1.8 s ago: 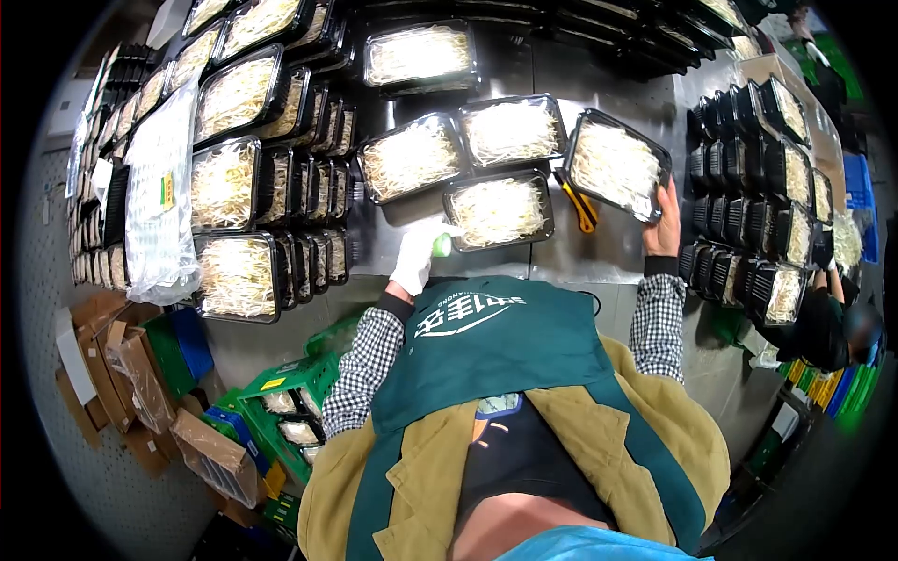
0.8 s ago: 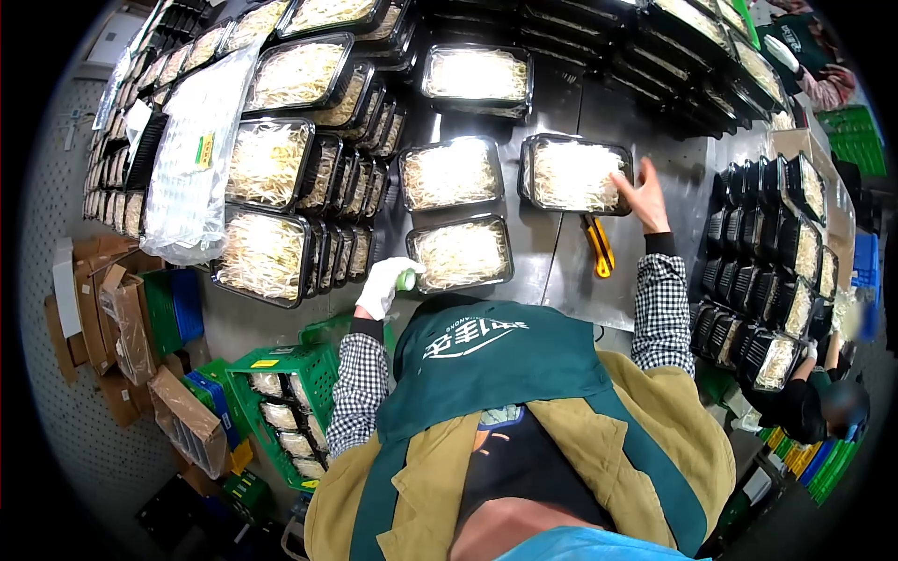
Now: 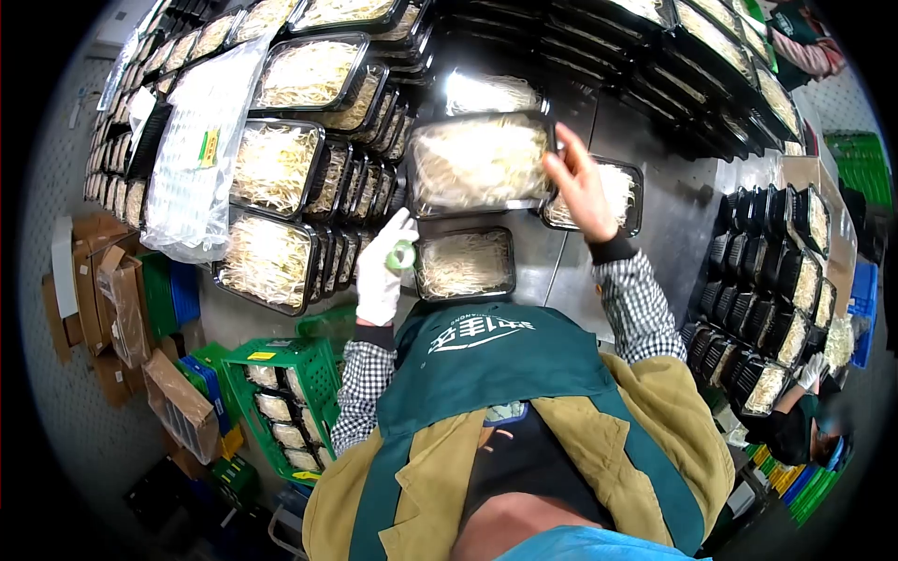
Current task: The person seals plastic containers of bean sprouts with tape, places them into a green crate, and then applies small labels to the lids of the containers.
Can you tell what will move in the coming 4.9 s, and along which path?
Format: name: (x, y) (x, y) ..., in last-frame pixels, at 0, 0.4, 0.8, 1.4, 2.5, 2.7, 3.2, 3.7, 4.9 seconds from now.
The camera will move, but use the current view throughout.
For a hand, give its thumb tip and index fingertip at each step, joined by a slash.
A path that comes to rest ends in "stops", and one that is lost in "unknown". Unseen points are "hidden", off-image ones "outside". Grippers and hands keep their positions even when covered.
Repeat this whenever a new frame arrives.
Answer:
black tray of bean sprouts: (480, 164) (461, 275) (460, 277) (460, 277) (463, 286) (463, 291) (458, 301) (467, 300) (464, 297)
black tray of bean sprouts: (494, 95) (494, 95) (490, 101) (502, 90) (454, 179) stops
small green tape roll: (401, 255) (416, 284) (386, 278) (385, 280) (394, 302) (392, 297) (436, 328) (475, 318) (474, 318)
left hand: (396, 236)/(410, 227) (411, 265)/(412, 247) (369, 262)/(378, 243) (372, 262)/(386, 250) (402, 303)/(406, 284) (397, 292)/(403, 280) (431, 309)/(446, 297) (470, 248)/(472, 242) (455, 277)/(471, 260)
right hand: (545, 160)/(554, 128) (509, 273)/(517, 238) (506, 152)/(516, 147) (553, 86)/(549, 68) (495, 290)/(509, 268) (500, 299)/(521, 282) (431, 343)/(441, 335) (459, 318)/(463, 316) (458, 316)/(463, 317)

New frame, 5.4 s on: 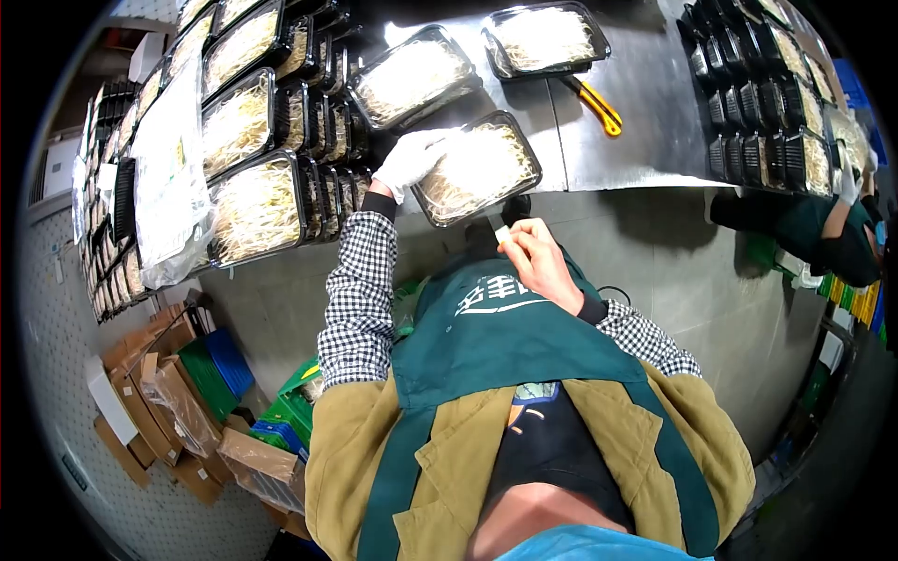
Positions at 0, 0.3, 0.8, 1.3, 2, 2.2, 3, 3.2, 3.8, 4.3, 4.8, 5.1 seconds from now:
black tray of bean sprouts: (474, 170) (477, 170) (497, 214) (493, 212) (494, 214) (492, 213) (522, 253) (513, 217) (498, 190) (497, 185) (493, 170) (487, 168)
small green tape roll: (504, 236) hidden hidden hidden hidden hidden (510, 199) (500, 149) (473, 127) (505, 174) (507, 181) (509, 185)
left hand: (449, 146)/(452, 133) (451, 144)/(456, 130) (477, 189)/(481, 178) (476, 179)/(482, 168) (478, 180)/(485, 168) (476, 177)/(485, 164) (504, 220)/(522, 204) (494, 189)/(506, 174) (469, 167)/(468, 162) (469, 169)/(463, 155) (463, 167)/(459, 154) (497, 178)/(500, 162)
right hand: (506, 243)/(507, 245) (502, 217)/(499, 215) (507, 246)/(496, 231) (509, 233)/(500, 216) (509, 229)/(501, 214) (506, 223)/(498, 209) (499, 190)/(501, 203) (480, 139)/(481, 151) (454, 115)/(460, 128) (491, 181)/(496, 194) (502, 195)/(507, 202) (508, 192)/(512, 195)

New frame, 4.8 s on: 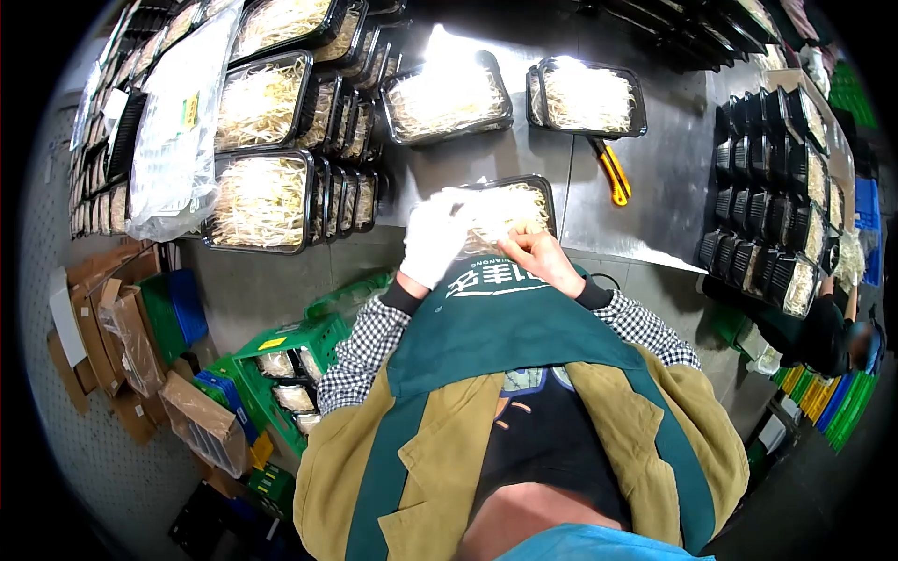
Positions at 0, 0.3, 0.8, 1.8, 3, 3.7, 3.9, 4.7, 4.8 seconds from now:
black tray of bean sprouts: (591, 98) (591, 98) (591, 98) (591, 98) (591, 98) (599, 98) (590, 105) (471, 218) (471, 218)
black tray of bean sprouts: (498, 216) (493, 212) (495, 212) (492, 213) (501, 210) (651, 206) stops
small green tape roll: (510, 235) (510, 238) (509, 243) (508, 241) (452, 238) (544, 139) (542, 156) (391, 263) (403, 264)
yellow utility knife: (613, 173) (613, 173) (613, 173) hidden (594, 232) (677, 150) (658, 130) (558, 226) (557, 223)
left hand: (473, 212)/(473, 197) (501, 229)/(508, 212) (498, 222)/(504, 209) (500, 226)/(507, 221) (439, 221)/(451, 215) (528, 122)/(541, 122) (530, 137)/(541, 138) (376, 250)/(387, 239) (387, 249)/(397, 238)
right hand: (501, 247)/(503, 252) (508, 248)/(510, 250) (523, 181)/(528, 159) (505, 195)/(504, 188) (556, 203)/(566, 183) (649, 98)/(652, 111) (621, 93)/(627, 106) (535, 172)/(553, 161) (536, 175)/(560, 157)

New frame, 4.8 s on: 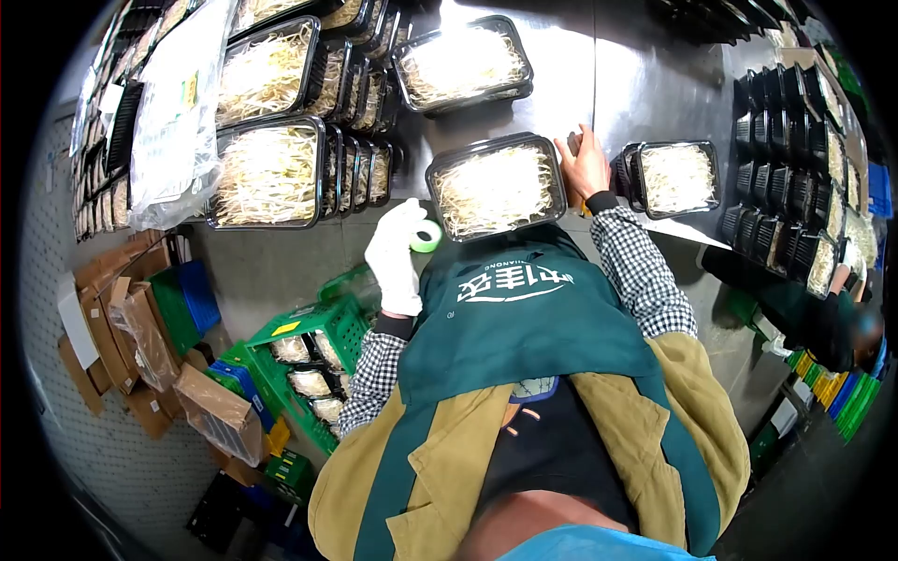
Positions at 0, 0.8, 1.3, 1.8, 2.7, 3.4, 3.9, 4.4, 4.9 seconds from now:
black tray of bean sprouts: (495, 187) (505, 183) (500, 182) (500, 181) (499, 179) (498, 194) (495, 196) (494, 210) (499, 215)
yellow utility knife: (581, 194) (584, 170) stops
left hand: (406, 220)/(416, 209) (470, 140)/(477, 134) (487, 143)/(470, 145) (481, 165)/(490, 146) (474, 153)/(479, 139) (479, 167)/(482, 156) (482, 166)/(488, 155) (489, 183)/(498, 171) (498, 184)/(508, 173)
right hand: (559, 143)/(582, 126) (497, 216)/(500, 213) (495, 200)/(504, 207) (493, 198)/(503, 210) (506, 232)/(505, 218) (505, 236)/(497, 222) (506, 236)/(497, 229) (509, 226)/(505, 207) (510, 243)/(505, 225)

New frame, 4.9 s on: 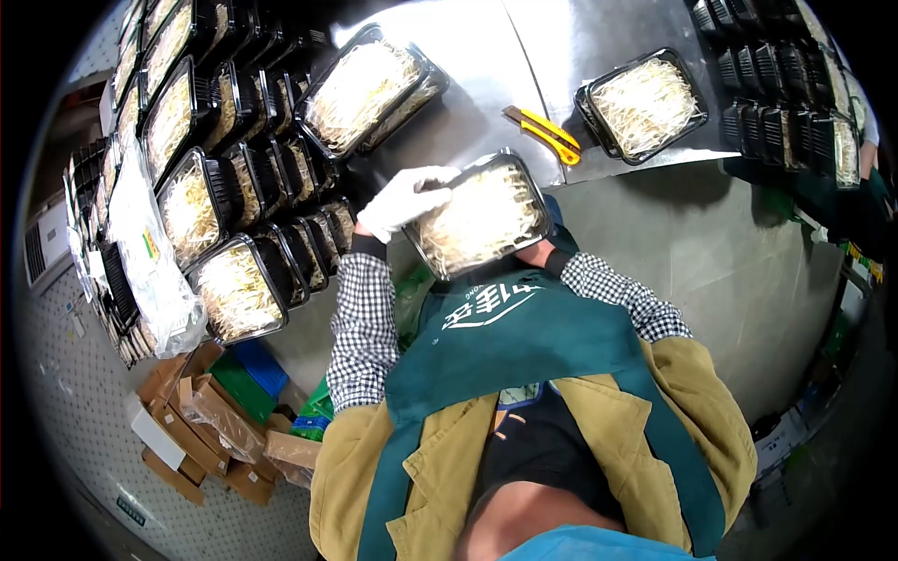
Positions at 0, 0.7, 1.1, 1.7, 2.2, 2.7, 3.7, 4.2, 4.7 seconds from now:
black tray of bean sprouts: (477, 216) (479, 208) (477, 214) (503, 297) (471, 223) (462, 215) (460, 209) stops
small green tape roll: hidden hidden hidden (492, 214) (441, 149) (432, 184) (468, 223) (485, 241) (489, 239)
yellow utility knife: (546, 135) (546, 135) (546, 135) (546, 135) (546, 135) (546, 135) (546, 135) (546, 135) (526, 113)
left hand: (449, 198)/(458, 179) (449, 189)/(458, 171) (446, 196)/(454, 176) (477, 274)/(493, 246) (444, 199)/(447, 188) (437, 190)/(429, 184) (447, 175)/(426, 143) (468, 221)/(473, 204) (476, 219)/(478, 201)
right hand: (501, 238)/(490, 221) (497, 237)/(486, 219) (496, 236)/(485, 218) (482, 206)/(483, 220) (416, 142)/(425, 154) (415, 170)/(430, 188) (479, 249)/(485, 252) (493, 200)/(501, 208) (514, 106)/(516, 94)

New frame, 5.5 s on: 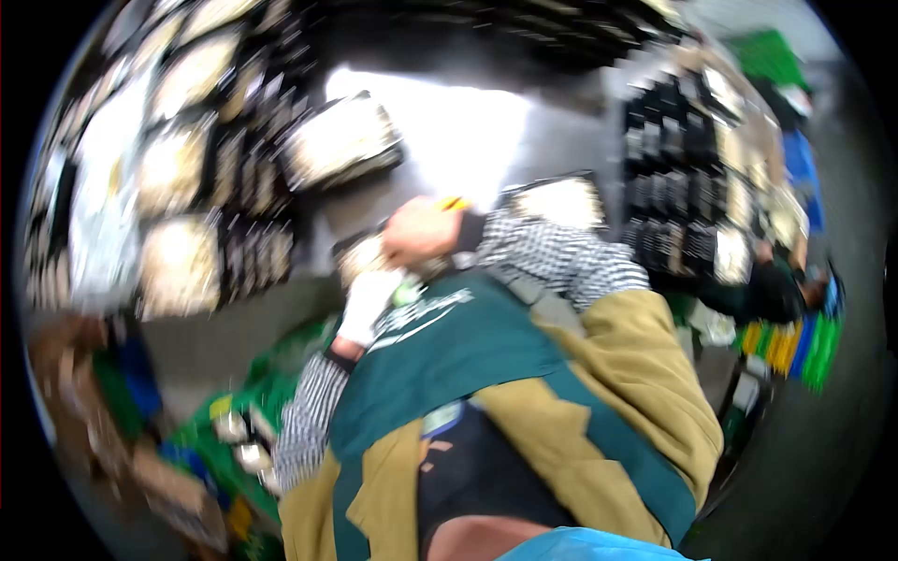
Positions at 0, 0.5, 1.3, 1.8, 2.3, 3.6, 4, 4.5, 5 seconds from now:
black tray of bean sprouts: (379, 258) (399, 266) (518, 131) stops
black tray of bean sprouts: (341, 139) (341, 139) (341, 139) (359, 154) (396, 235) (391, 234) (388, 238) (391, 235) (390, 228)
small green tape roll: (406, 293) (338, 287) (406, 191) (352, 185) (368, 267) hidden hidden hidden hidden
yellow utility knife: (452, 205) (486, 150) (538, 75) (440, 196) (478, 265) (472, 234) stops
left hand: (401, 284)/(402, 284) (330, 274)/(343, 263) (401, 176)/(401, 151) (350, 162)/(350, 142) (369, 243)/(377, 232) (373, 188)/(369, 176) (373, 203)/(382, 186) (376, 196)/(378, 188) (379, 203)/(380, 196)
right hand: (401, 261)/(407, 253) (410, 221)/(415, 205) (518, 90)/(525, 72) (389, 154)/(405, 173) (454, 213)/(468, 200) (384, 237)/(383, 247) (382, 240)/(392, 260) (384, 293)/(388, 304) (384, 275)/(383, 262)

